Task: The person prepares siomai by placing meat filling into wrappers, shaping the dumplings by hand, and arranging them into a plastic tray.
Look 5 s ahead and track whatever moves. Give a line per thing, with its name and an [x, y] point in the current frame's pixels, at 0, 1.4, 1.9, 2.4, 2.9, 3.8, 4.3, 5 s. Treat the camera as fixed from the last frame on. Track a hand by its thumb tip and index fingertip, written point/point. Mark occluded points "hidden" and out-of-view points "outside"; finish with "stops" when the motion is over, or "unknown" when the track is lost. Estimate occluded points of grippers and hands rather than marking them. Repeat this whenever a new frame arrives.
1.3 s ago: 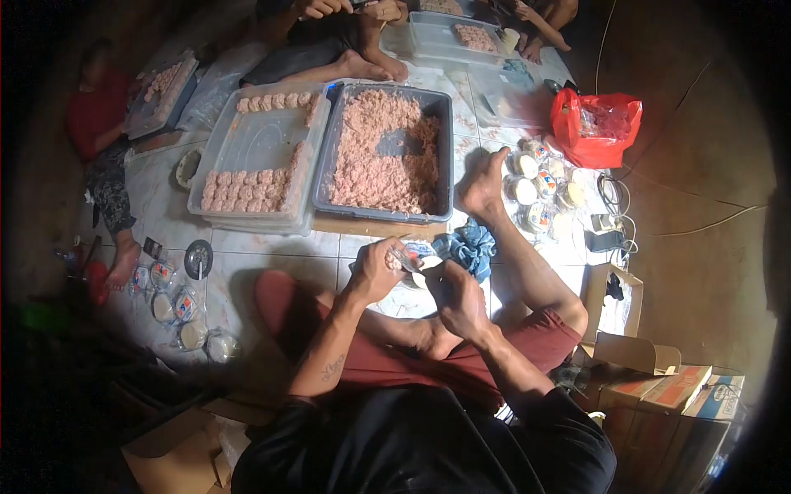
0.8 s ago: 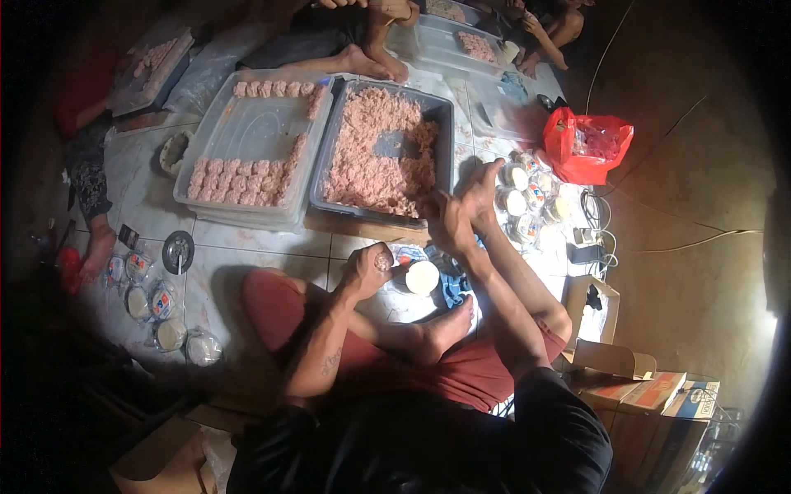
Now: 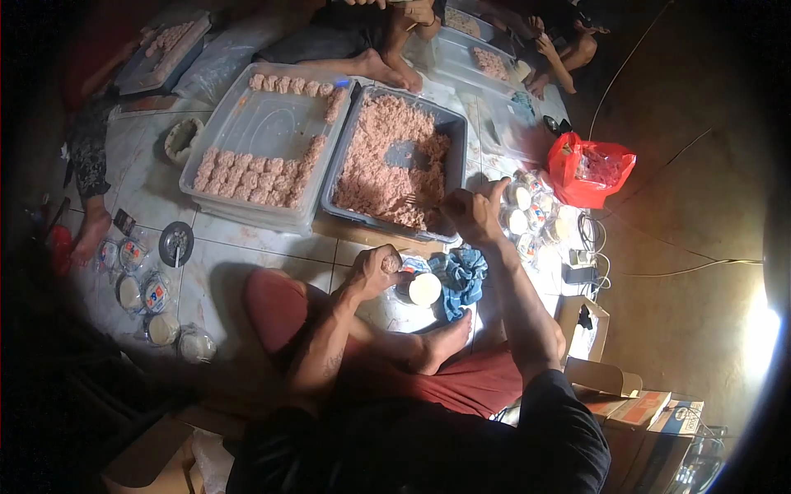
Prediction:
metal fork: [426, 206] [369, 175] [410, 223] [406, 265] [413, 274] [438, 226] stops
siomai dumpling with pink filling: [391, 263] [398, 268] [376, 257] [391, 260] [407, 269] hidden hidden hidden
left hand: [411, 277]/[395, 262] [417, 284]/[405, 270] [406, 270]/[390, 259] [421, 268]/[404, 260] [425, 283]/[419, 261] [358, 226]/[364, 232] [348, 230]/[340, 228] [356, 237]/[350, 238]
right hand: [452, 209]/[456, 206] [388, 174]/[388, 171] [424, 226]/[422, 222] [446, 280]/[447, 278] [453, 290]/[454, 290] [383, 259]/[382, 252] [368, 286]/[363, 264] [425, 294]/[433, 273]

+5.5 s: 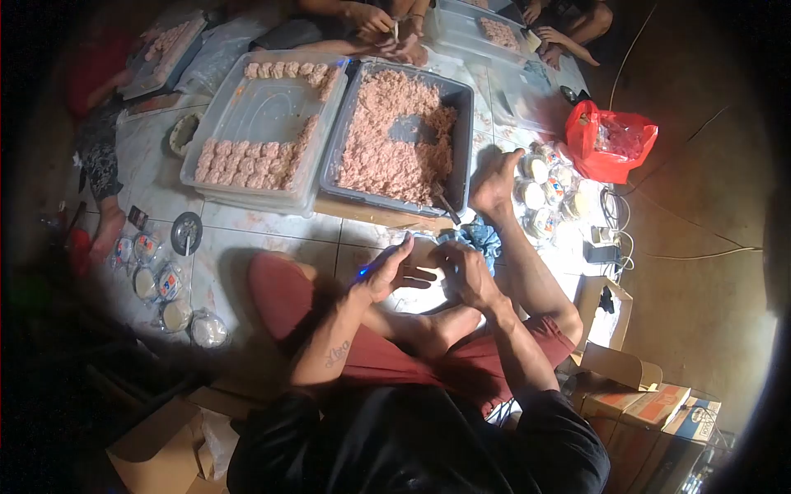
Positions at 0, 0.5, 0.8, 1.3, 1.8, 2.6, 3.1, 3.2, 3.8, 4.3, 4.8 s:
metal fork: [446, 205] [438, 191] [397, 143] [395, 146] [393, 148] [441, 210] [424, 254] [431, 246] [395, 163] [401, 179] [432, 245]
siomai wrapper with pink filling: [424, 253] [413, 254] [408, 232] [388, 223] [387, 222] [405, 213] [383, 239] [376, 240] [411, 266] [397, 247] [404, 258]
left hand: [415, 240]/[432, 248] [422, 256]/[417, 237] [410, 234]/[407, 227] [388, 196]/[387, 218] [391, 198]/[389, 207] [349, 196]/[408, 194] [341, 209]/[402, 202] [335, 213]/[389, 207] [398, 231]/[420, 247] [361, 213]/[414, 223] [366, 216]/[426, 229]
right hand: [444, 258]/[440, 254] [437, 176]/[448, 168] [396, 144]/[401, 138] [397, 151]/[394, 147] [395, 147]/[404, 144] [456, 222]/[453, 216] [451, 276]/[440, 268] [455, 271]/[440, 260] [408, 159]/[409, 162] [419, 184]/[415, 183] [458, 266]/[449, 252]

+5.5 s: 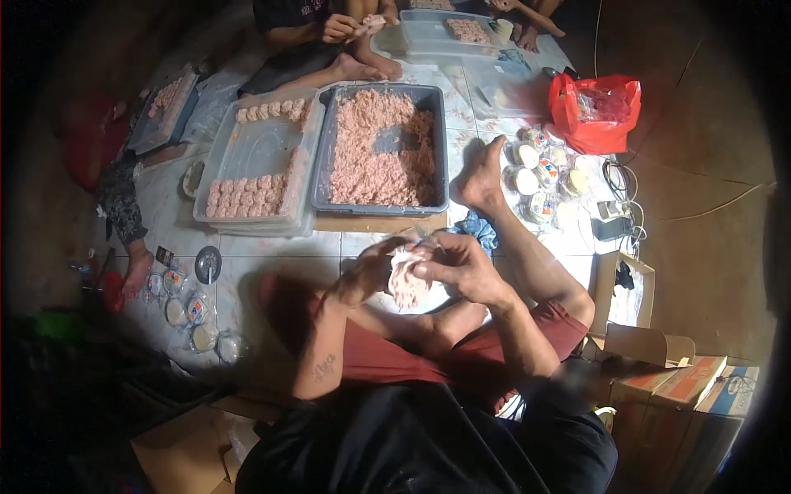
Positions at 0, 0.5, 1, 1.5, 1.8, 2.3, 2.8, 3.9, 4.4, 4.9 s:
metal fork: [421, 253] [422, 259] [423, 268] [422, 271] [418, 257] [403, 248] [423, 257] [407, 269] [431, 194] [439, 204]
siomai wrapper with pink filling: [409, 277] [387, 236] [380, 242] [382, 253] [393, 243] [387, 237] [380, 240] [376, 254] [325, 242] [323, 244]
left hand: [385, 251]/[414, 243] [415, 243]/[404, 237] [414, 254]/[392, 236] [415, 271]/[396, 247] [425, 255]/[407, 239] [421, 248]/[394, 234] [412, 249]/[386, 237] [399, 264]/[387, 248] [348, 254]/[336, 235] [342, 248]/[327, 236]
right hand: [419, 264]/[413, 260] [429, 274]/[419, 278] [433, 281]/[423, 287] [433, 287]/[425, 286] [435, 271]/[429, 266] [422, 272]/[416, 262] [429, 269]/[424, 260] [428, 273]/[424, 269] [431, 204]/[432, 200] [362, 277]/[357, 266]

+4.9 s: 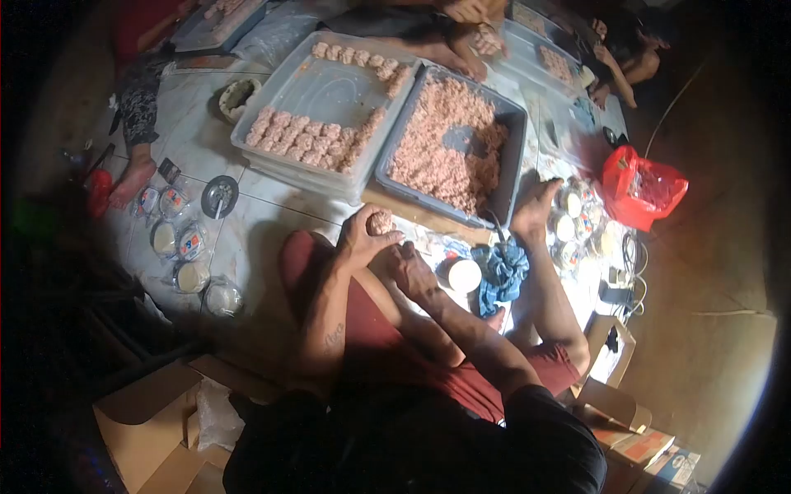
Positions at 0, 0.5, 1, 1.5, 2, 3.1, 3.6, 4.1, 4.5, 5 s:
siomai wrapper with pink filling: [381, 224] [360, 108] [356, 121] stops
left hand: [399, 235]/[386, 217] [410, 241]/[396, 229] [393, 201]/[395, 226] [379, 200]/[392, 210] [383, 210]/[378, 212] [370, 206]/[362, 206] [404, 221]/[389, 231] [404, 218]/[391, 230] [405, 234]/[390, 235] [465, 292]/[471, 281]
right hand: [397, 267]/[394, 254] [361, 104]/[356, 100] [336, 96]/[343, 91] [399, 236]/[401, 222] [400, 269]/[411, 233] [391, 265]/[382, 247] [353, 93]/[344, 89] [358, 84]/[350, 83] [494, 158]/[491, 154] [513, 186]/[514, 184]

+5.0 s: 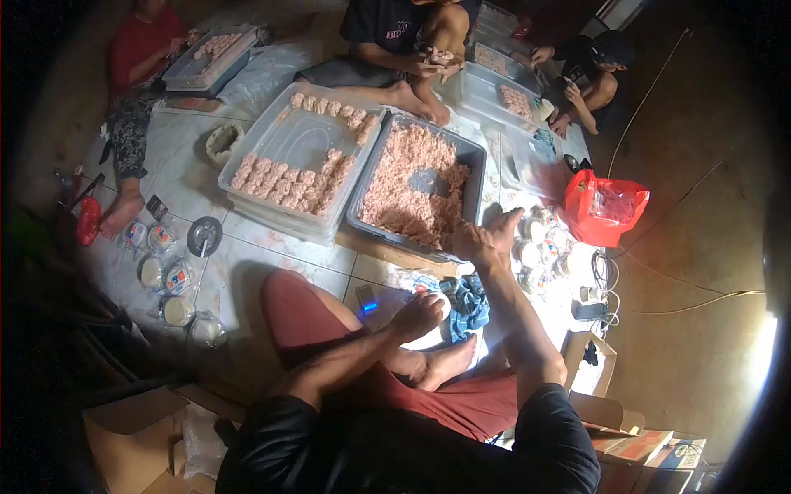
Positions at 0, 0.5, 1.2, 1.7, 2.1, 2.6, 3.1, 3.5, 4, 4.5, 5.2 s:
metal fork: [465, 243] [471, 232] [427, 199] [434, 207] [439, 214] [447, 224] [456, 262] [431, 280] [444, 283] [428, 286] [429, 298]
siomai wrapper with pink filling: hidden [439, 306] [385, 263] [385, 260] [385, 260] [400, 274] [445, 253] [413, 264] [412, 280] [401, 274] [410, 297]
left hand: [435, 321]/[440, 311] [437, 318]/[433, 313] [378, 236]/[376, 242] [379, 235]/[375, 248] [381, 235]/[375, 250] [397, 260]/[392, 253] [391, 227]/[452, 233] [368, 238]/[425, 238] [376, 241]/[426, 258] [356, 254]/[405, 246] [378, 253]/[433, 280]
right hand: [472, 220]/[474, 218] [476, 248]/[475, 248] [433, 197]/[437, 196] [408, 223]/[412, 222] [427, 191]/[426, 190] [460, 230]/[461, 220] [457, 280]/[457, 263] [452, 304]/[448, 291] [465, 306]/[456, 294] [440, 311]/[435, 297] [454, 313]/[440, 302]

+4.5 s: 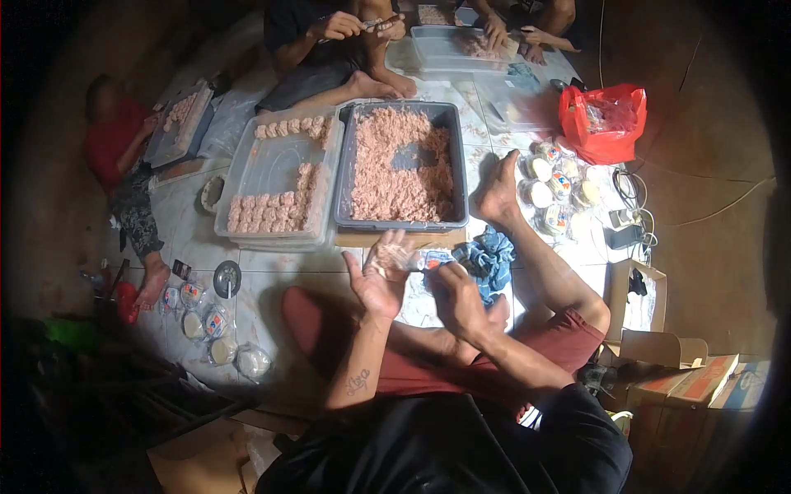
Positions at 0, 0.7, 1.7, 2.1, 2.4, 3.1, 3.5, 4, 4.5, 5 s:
metal fork: [418, 263] [426, 274] [431, 275] [444, 252] [442, 280] [441, 279] [448, 271] [438, 270] [448, 265] [419, 282]
siomai wrapper with pink filling: [391, 259] [405, 279] [389, 252] [387, 247] [402, 267] [398, 263] [401, 265] [403, 255] [407, 265] [403, 273]
left hand: [340, 254]/[387, 230] [361, 247]/[425, 255] [426, 256]/[405, 257] [430, 249]/[405, 246] [425, 269]/[410, 255] [432, 273]/[411, 247] [431, 276]/[412, 257] [433, 273]/[406, 230] [435, 273]/[415, 259] [427, 283]/[412, 268]
right hand: [435, 286]/[425, 272] [453, 283]/[435, 276] [438, 288]/[429, 293] [460, 267]/[457, 263] [449, 285]/[443, 294] [449, 295]/[440, 299] [456, 286]/[450, 282] [454, 286]/[450, 278] [466, 280]/[461, 271] [444, 292]/[441, 286]

